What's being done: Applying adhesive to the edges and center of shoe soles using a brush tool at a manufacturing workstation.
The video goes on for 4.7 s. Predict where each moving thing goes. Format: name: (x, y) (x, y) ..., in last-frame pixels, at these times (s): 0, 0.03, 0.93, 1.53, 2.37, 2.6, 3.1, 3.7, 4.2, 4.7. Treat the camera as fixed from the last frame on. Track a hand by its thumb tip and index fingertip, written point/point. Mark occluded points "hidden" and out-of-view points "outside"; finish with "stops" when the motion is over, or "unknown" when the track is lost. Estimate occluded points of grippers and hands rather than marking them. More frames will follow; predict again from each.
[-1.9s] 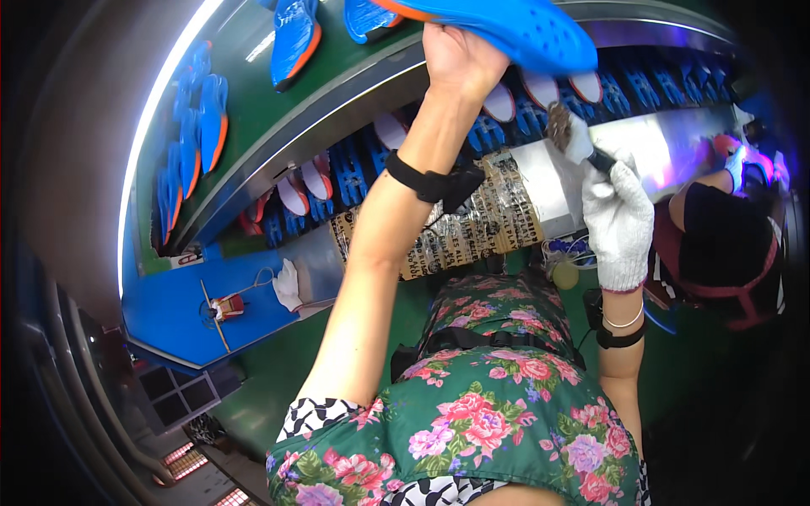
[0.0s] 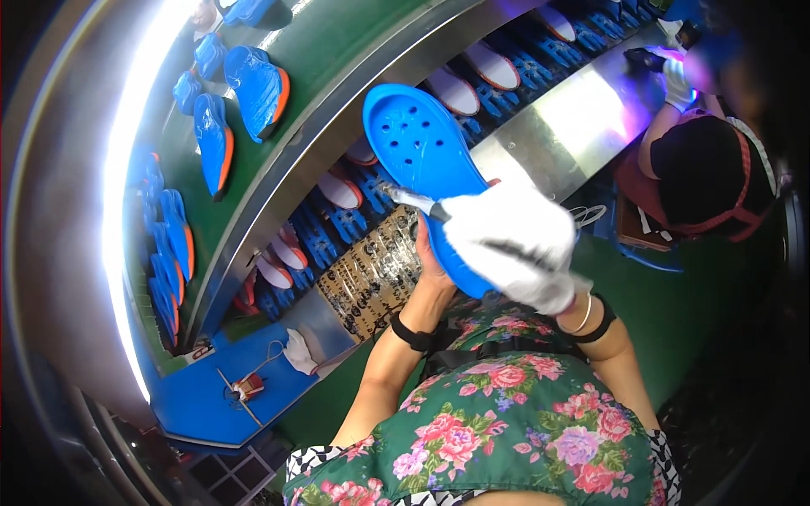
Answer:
adhesive brush with feed tube: (445, 213) (452, 205) (448, 242) (459, 264) (470, 285) (468, 268) (501, 204) (558, 197) (496, 221) (503, 214)
blue shoe sole with orange trim: (437, 183) (432, 180) (402, 155) (411, 156) (453, 155) (465, 154) (464, 162) (350, 132) (254, 51) (263, 30)
left hand: (404, 214)/(462, 181) (395, 211)/(456, 175) (365, 182)/(449, 130) (356, 189)/(438, 131) (390, 153)/(485, 149) (402, 143)/(484, 148) (405, 157)/(482, 154) (275, 207)/(384, 104) (251, 86)/(294, 42) outside
right hand: (465, 245)/(449, 218) (460, 244)/(444, 219) (466, 268)/(457, 259) (480, 286)/(474, 280) (491, 300)/(484, 294) (490, 295)/(479, 291) (518, 209)/(515, 196) (573, 211)/(575, 197) (507, 228)/(504, 217) (505, 220)/(499, 209)

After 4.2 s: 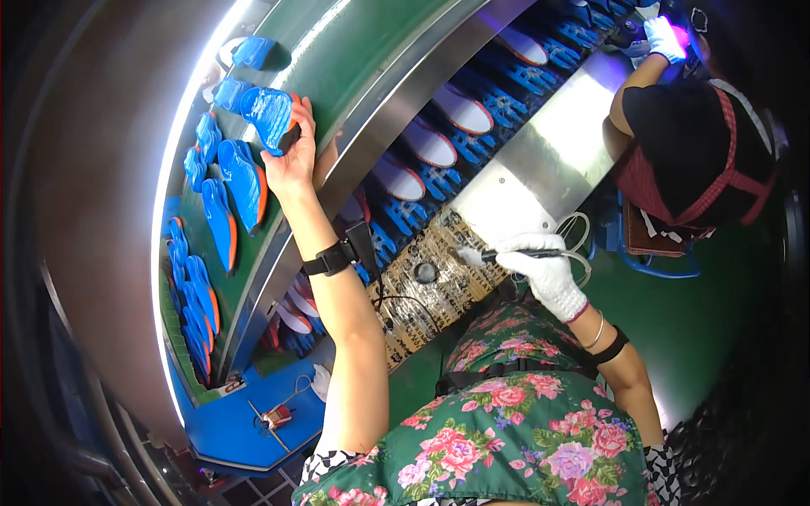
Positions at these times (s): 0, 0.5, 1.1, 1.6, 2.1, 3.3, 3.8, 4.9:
adhesive brush with feed tube: (496, 256) (502, 249) (505, 214) (497, 218) (490, 239) (424, 240) (436, 226) (446, 253)
blue shoe sole with orange trim: hidden hidden outside outside (355, 162) (432, 275) (430, 259) (431, 214)
left hand: (265, 143)/(299, 101) outside outside outside (359, 170)/(377, 138) (376, 284)/(416, 234) (382, 273)/(428, 222) (364, 251)/(437, 205)
right hand: (507, 261)/(503, 251) (505, 254)/(499, 244) (506, 219)/(501, 212) (499, 223)/(493, 216) (491, 240)/(485, 233) (448, 284)/(434, 262) (453, 277)/(442, 260) (466, 290)/(457, 279)

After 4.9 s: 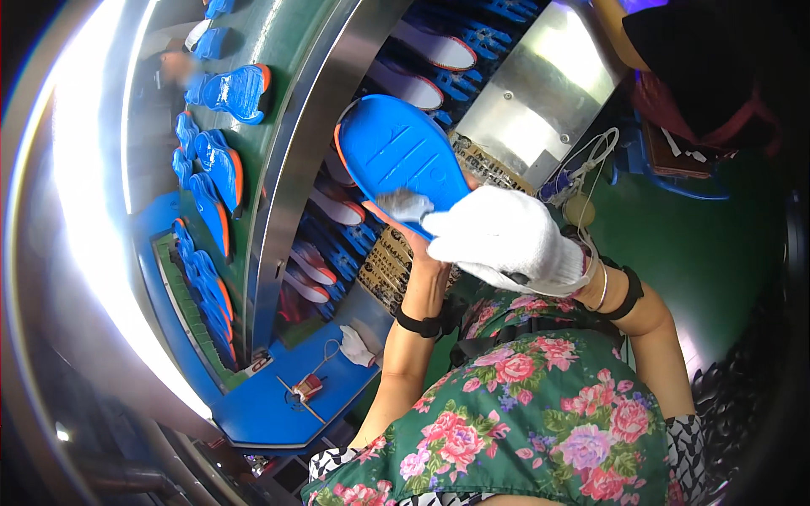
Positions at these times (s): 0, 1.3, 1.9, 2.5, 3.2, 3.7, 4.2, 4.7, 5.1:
adhesive brush with feed tube: (428, 215) (435, 193) (480, 200) (490, 222) (504, 251) (494, 240) (515, 231) (526, 154) (533, 151)
blue shoe sole with orange trim: (415, 175) (402, 160) (404, 166) (396, 160) (417, 148) (474, 151) (476, 157) (482, 174) (483, 141)
left hand: (350, 225)/(420, 163) (341, 203)/(434, 139) (349, 196)/(443, 147) (342, 189)/(414, 129) (344, 158)/(439, 115) (388, 116)/(504, 123) (416, 119)/(498, 131) (476, 163)/(494, 145) (422, 179)/(490, 147)
right hand: (458, 253)/(443, 242) (460, 236)/(446, 221) (491, 216)/(486, 202) (506, 229)/(505, 224) (517, 259)/(514, 248) (527, 274)/(509, 266) (532, 235)/(529, 224) (543, 174)/(539, 160) (547, 180)/(548, 162)

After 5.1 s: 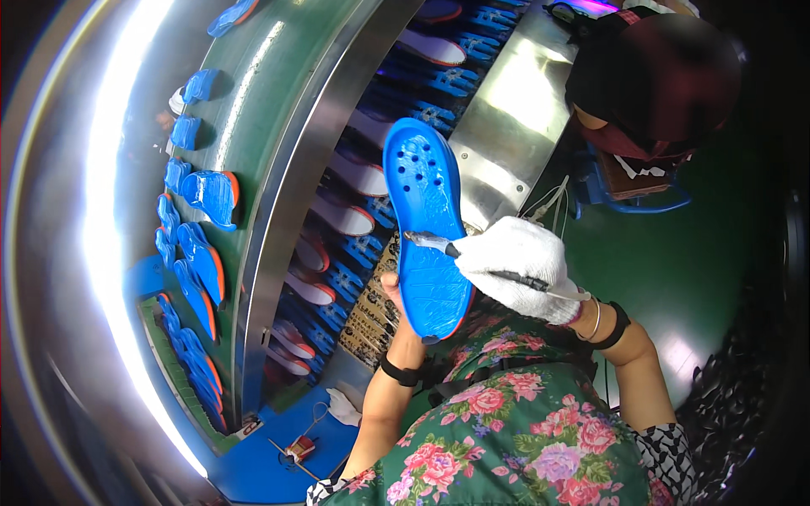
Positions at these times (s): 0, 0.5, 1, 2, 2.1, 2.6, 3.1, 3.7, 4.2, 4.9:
adhesive brush with feed tube: (458, 252) (429, 179) (426, 212) (436, 257) (440, 290) (447, 264) (446, 308) (458, 280) (468, 251) (474, 222)
blue shoe sole with orange trim: (428, 228) (438, 235) (427, 217) (392, 188) (383, 200) (386, 195) (400, 191) (441, 185) (428, 179) (254, 180)
left hand: (375, 268)/(435, 231) (418, 264)/(455, 231) (414, 251)/(456, 215) (360, 229)/(426, 170) (360, 233)/(423, 172) (343, 228)/(414, 170) (344, 220)/(439, 175) (369, 204)/(450, 176) (366, 197)/(440, 178) (218, 260)/(273, 161)
right hand: (473, 274)/(470, 262) (456, 235)/(435, 218) (459, 254)/(445, 238) (456, 287)/(448, 281) (460, 295)/(453, 289) (468, 294)/(459, 290) (470, 327)/(460, 320) (481, 310)/(469, 304) (483, 267)/(477, 254) (485, 232)/(480, 221)

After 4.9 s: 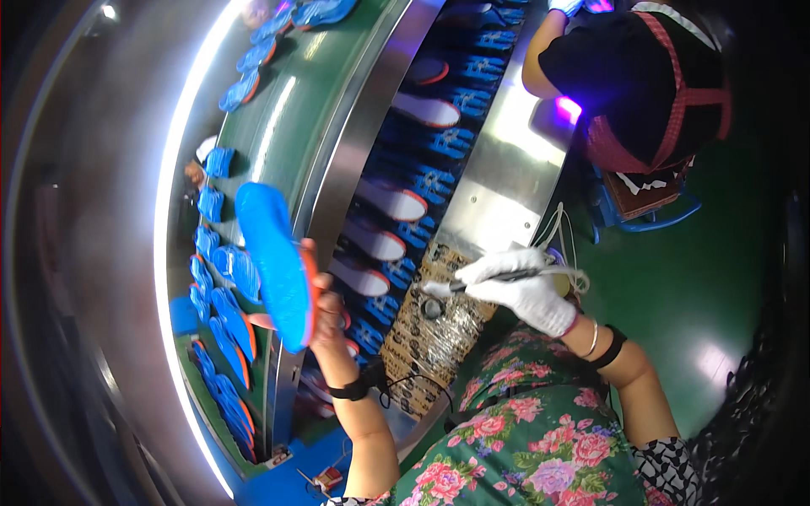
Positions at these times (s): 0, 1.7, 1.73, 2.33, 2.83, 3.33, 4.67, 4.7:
adhesive brush with feed tube: (463, 285) (461, 282) (461, 285) (454, 294) (460, 277) (423, 308) (407, 320) (408, 326)
blue shoe sole with orange trim: (277, 263) hidden hidden hidden hidden (252, 253) stops
blue shoe sole with orange trim: hidden (261, 20) (260, 22) (208, 188) (352, 313) (424, 306) (410, 272) (410, 273)
left hand: (252, 327)/(291, 242) (252, 32)/(238, 30) (251, 33)/(240, 32) (220, 229)/(245, 170) (338, 316)/(354, 276) (374, 309)/(409, 268) (378, 321)/(410, 270) (377, 322)/(409, 271)
right hand: (473, 292)/(468, 283) (446, 283)/(443, 278) (446, 285)/(443, 279) (439, 301)/(439, 298) (467, 283)/(460, 271) (442, 316)/(432, 304) (436, 347)/(418, 343) (437, 351)/(419, 349)

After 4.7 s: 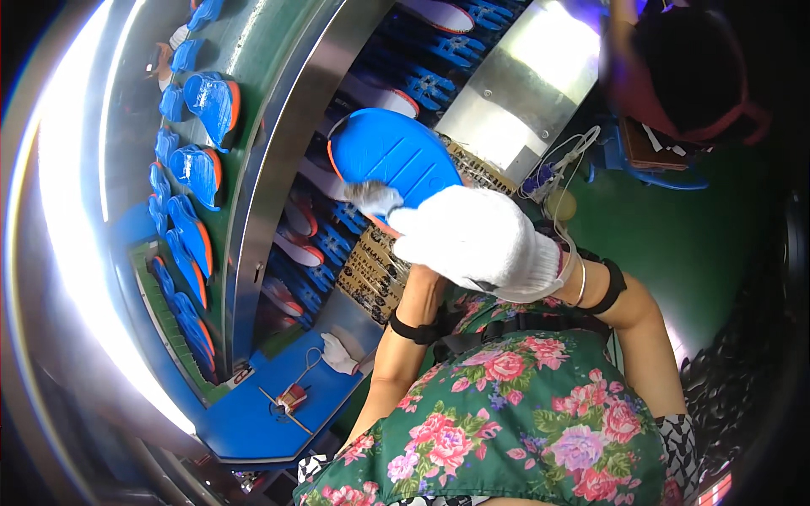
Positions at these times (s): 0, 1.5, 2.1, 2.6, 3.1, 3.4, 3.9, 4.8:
adhesive brush with feed tube: (395, 209) (437, 236) (439, 239) (465, 239) (465, 229) (458, 269) (456, 243) (496, 206)
blue shoe sole with orange trim: (405, 167) (369, 178) (358, 167) (370, 153) (397, 146) (428, 149) (462, 162) (473, 182)
left hand: (357, 218)/(404, 167) (313, 213)/(386, 145) (304, 206)/(376, 140) (303, 185)/(388, 132) (317, 138)/(426, 105) (336, 123)/(454, 107) (402, 110)/(467, 127) (429, 184)/(471, 176)
right hand: (430, 251)/(406, 241) (459, 250)/(447, 238) (467, 264)/(461, 255) (484, 256)/(481, 246) (484, 262)/(472, 252) (484, 283)/(476, 276) (483, 277)/(470, 272) (515, 222)/(509, 209)

